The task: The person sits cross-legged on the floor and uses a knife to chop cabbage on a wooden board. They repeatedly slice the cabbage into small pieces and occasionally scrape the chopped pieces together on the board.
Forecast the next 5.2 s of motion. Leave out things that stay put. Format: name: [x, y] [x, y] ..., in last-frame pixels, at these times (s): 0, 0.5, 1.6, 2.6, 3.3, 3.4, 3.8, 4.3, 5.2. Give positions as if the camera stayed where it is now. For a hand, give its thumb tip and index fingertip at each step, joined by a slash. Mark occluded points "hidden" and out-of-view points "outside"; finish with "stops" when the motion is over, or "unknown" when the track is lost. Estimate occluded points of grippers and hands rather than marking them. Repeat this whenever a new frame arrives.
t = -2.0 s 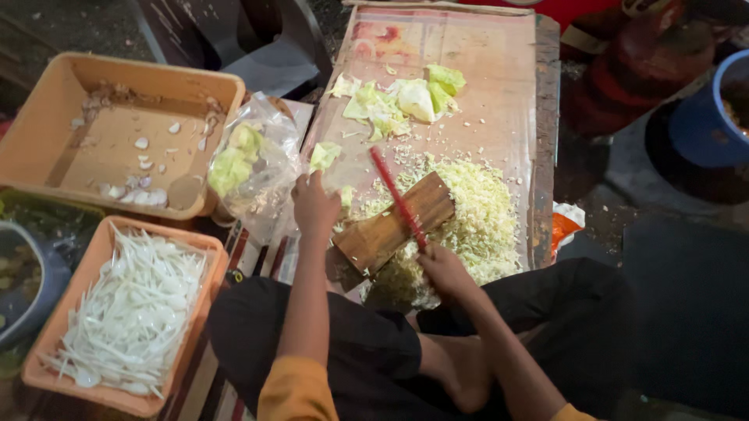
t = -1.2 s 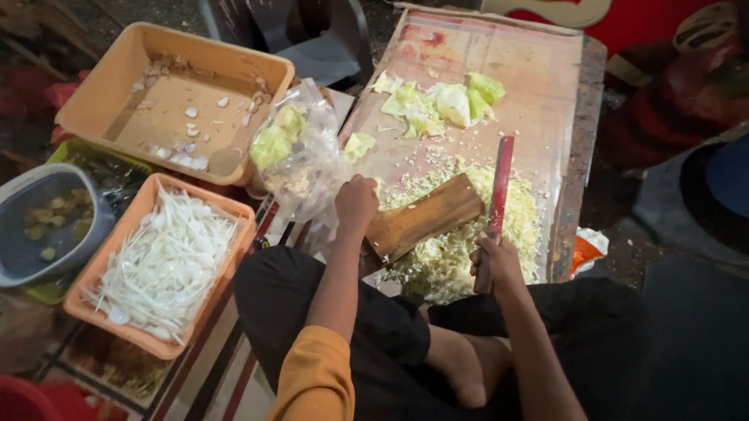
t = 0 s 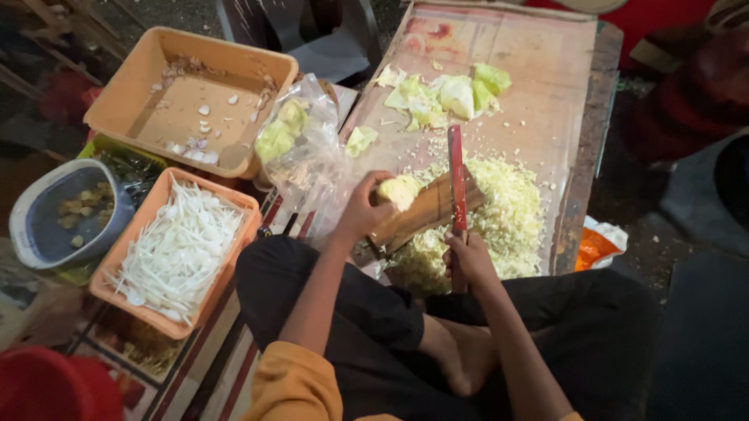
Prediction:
red-bladed knife: [458, 205] [443, 207] [437, 205] [443, 195] [418, 201] [430, 200] [482, 202] [472, 198] [436, 199]
pale cabbage chunk: [398, 192] [411, 209] stops
loose cabbage leaf: hidden hidden hidden [423, 71] [407, 67] stops
left hand: [393, 206]/[392, 181] [406, 226]/[414, 198] [394, 193]/[391, 193] [420, 137]/[412, 97] [398, 228]/[402, 197] [400, 226]/[403, 197] [396, 227]/[397, 195] [396, 224]/[395, 203] [399, 226]/[395, 204]
right hand: [447, 235]/[449, 245] [436, 239]/[442, 249] [429, 236]/[432, 246] [435, 236]/[439, 243] [421, 243]/[425, 251] [428, 239]/[432, 245] [465, 228]/[460, 233] [453, 227]/[451, 229] [425, 238]/[429, 246]

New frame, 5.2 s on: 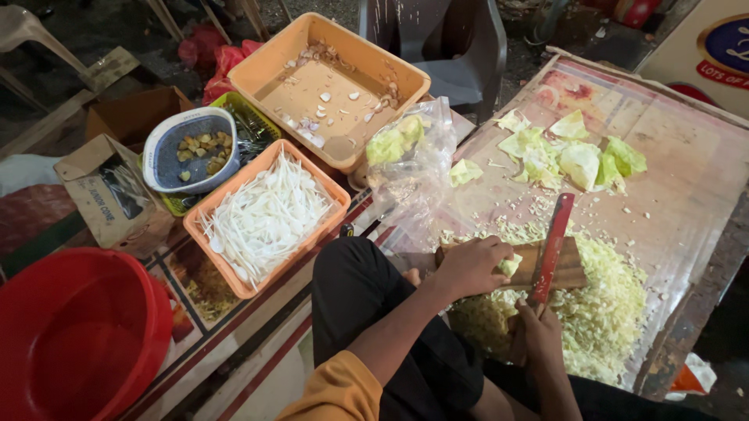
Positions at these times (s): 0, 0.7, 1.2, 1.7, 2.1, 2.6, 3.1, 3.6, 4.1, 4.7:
red-bladed knife: [547, 267] [522, 244] [558, 255] [544, 249] [536, 250] [521, 263] [520, 266] [520, 266] [510, 257] [512, 266]
pale cabbage chunk: [508, 264] [521, 266] [512, 266] [518, 272] [517, 274] [510, 279] stops
left hand: [506, 284]/[508, 258] [528, 279]/[521, 259] [516, 283]/[512, 266] [517, 285]/[517, 267] [514, 289]/[519, 272] [514, 285]/[516, 271] [514, 286]/[515, 270] [503, 284]/[522, 262] [501, 284]/[509, 266] [499, 284]/[513, 266]
right hand: [520, 303]/[520, 312] [499, 307]/[502, 317] [527, 299]/[540, 292] [528, 308]/[538, 307] [522, 310]/[537, 309] [514, 329]/[530, 327] [514, 333]/[528, 334] [509, 331]/[515, 331] [509, 327]/[524, 324] [508, 332]/[523, 333]

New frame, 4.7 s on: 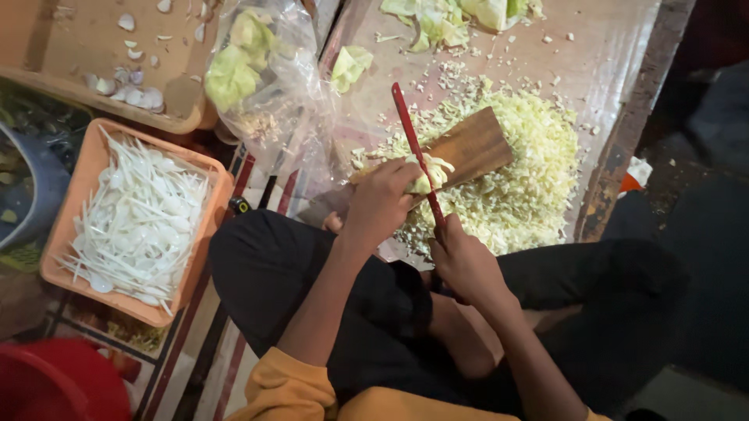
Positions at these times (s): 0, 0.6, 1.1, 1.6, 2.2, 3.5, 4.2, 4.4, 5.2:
red-bladed knife: [421, 164] [412, 155] [413, 145] [410, 137] [393, 131] [484, 146] [501, 142] [503, 135] [487, 173]
pale cabbage chunk: [426, 174] [420, 164] [430, 166] [438, 168] [430, 155] [414, 165] [383, 157] stops
cut cabbage portion: hidden hidden hidden hidden [452, 160] [452, 160] [475, 160] [481, 166] [494, 154]
left hand: [409, 198]/[417, 173] [410, 195]/[417, 170] [412, 185]/[431, 162] [416, 197]/[431, 170] [428, 193]/[434, 153] [412, 192]/[418, 166] [452, 162]/[462, 154] [470, 161]/[475, 160] [470, 163]/[472, 158]
right hand: [432, 240]/[448, 233] [428, 232]/[438, 216] [428, 229]/[440, 217] [421, 229]/[432, 215] [420, 218]/[426, 213] [479, 217]/[486, 213] [501, 213]/[517, 202] [508, 217]/[519, 204] [478, 198]/[495, 186]

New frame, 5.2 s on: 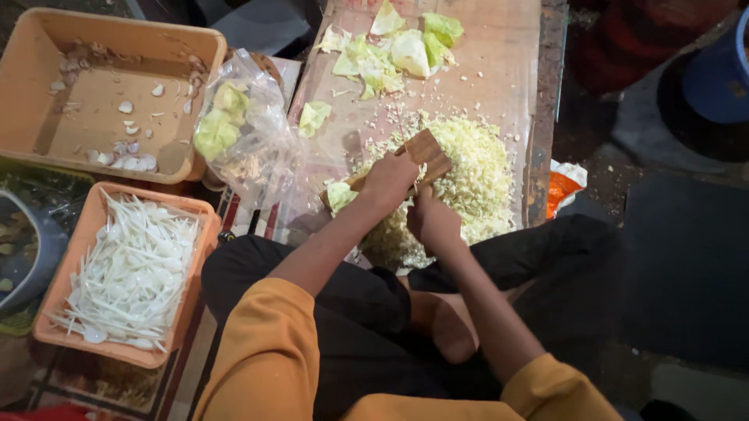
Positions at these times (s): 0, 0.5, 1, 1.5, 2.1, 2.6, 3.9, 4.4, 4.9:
red-bladed knife: [414, 187] [418, 182] [415, 187] [394, 152] [388, 152] [396, 168] [390, 148] [384, 152] [382, 158]
cut cabbage portion: [419, 173] [419, 173] [419, 173] [408, 176] [408, 173] [405, 175] [399, 169] [402, 167] [397, 170]
left hand: [400, 182]/[401, 178] [401, 182]/[401, 173] [396, 175]/[396, 173] [387, 177]/[390, 172] [385, 181]/[389, 175] [381, 175]/[387, 172] [377, 184]/[377, 172] [377, 181]/[378, 168] [372, 175]/[376, 173]
right hand: [410, 207]/[424, 197] [424, 210]/[430, 201] [416, 217]/[427, 209] [414, 213]/[426, 209] [406, 208]/[418, 203] [407, 222]/[420, 216] [398, 209]/[414, 205] stops

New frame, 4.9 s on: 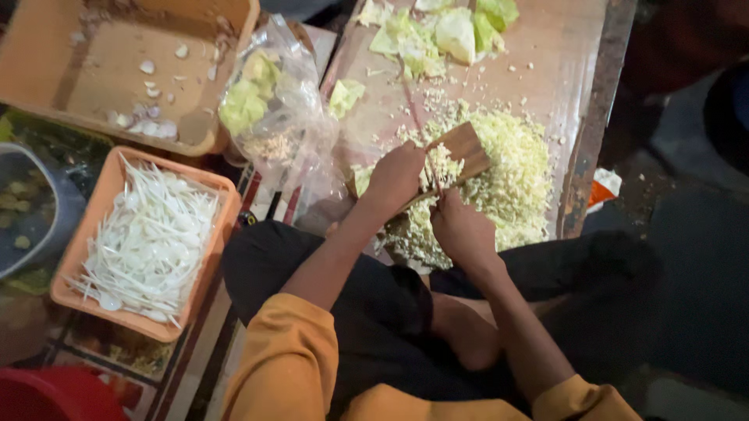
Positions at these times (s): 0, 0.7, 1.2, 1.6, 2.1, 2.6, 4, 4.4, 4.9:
red-bladed knife: [425, 152] [425, 144] [417, 153] [416, 167] [418, 168] [414, 164] [461, 169] [459, 168] [450, 165]
pale cabbage chunk: [363, 179] [363, 179] [363, 179] [363, 179] [363, 179] [363, 179] [400, 182] [412, 181] [420, 184]
cut cabbage portion: [440, 167] [442, 169] [439, 165] [440, 172] [439, 169] [441, 169] [494, 149] hidden hidden
left hand: [412, 170]/[416, 167] [409, 170]/[415, 165] [409, 166]/[411, 164] [406, 166]/[408, 161] [403, 164]/[406, 162] [389, 156]/[394, 150] [393, 189]/[380, 172] [393, 193]/[401, 162] [400, 189]/[414, 167]
right hand: [435, 211]/[451, 209] [429, 219]/[446, 215] [420, 215]/[437, 211] [430, 224]/[446, 221] [428, 226]/[446, 224] [426, 227]/[440, 226] [453, 205]/[458, 212] [450, 208]/[457, 215] [448, 213]/[457, 216]

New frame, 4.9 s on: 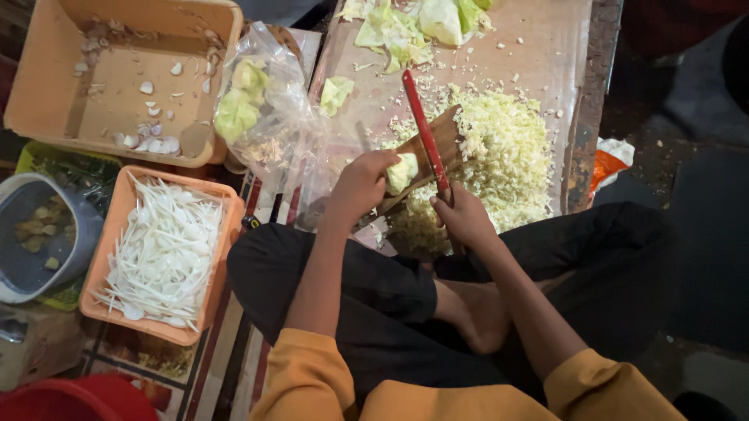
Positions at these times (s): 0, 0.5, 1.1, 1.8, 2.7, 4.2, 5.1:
red-bladed knife: [432, 152] [416, 142] [405, 148] [396, 139] [383, 140] [387, 161] [380, 149]
pale cabbage chunk: [399, 173] [400, 153] [355, 152] [354, 143] [361, 137] [381, 201] [351, 181]
left hand: [383, 180]/[395, 157] [396, 181]/[399, 156] [384, 182]/[394, 163] [382, 177]/[395, 160] [385, 169]/[385, 164] [382, 175]/[384, 174] [376, 170]/[381, 166]
right hand: [433, 200]/[443, 203] [429, 202]/[445, 196] [422, 202]/[435, 198] [405, 213]/[420, 197] [401, 209]/[414, 202] [407, 226]/[417, 213] [394, 216]/[410, 206]

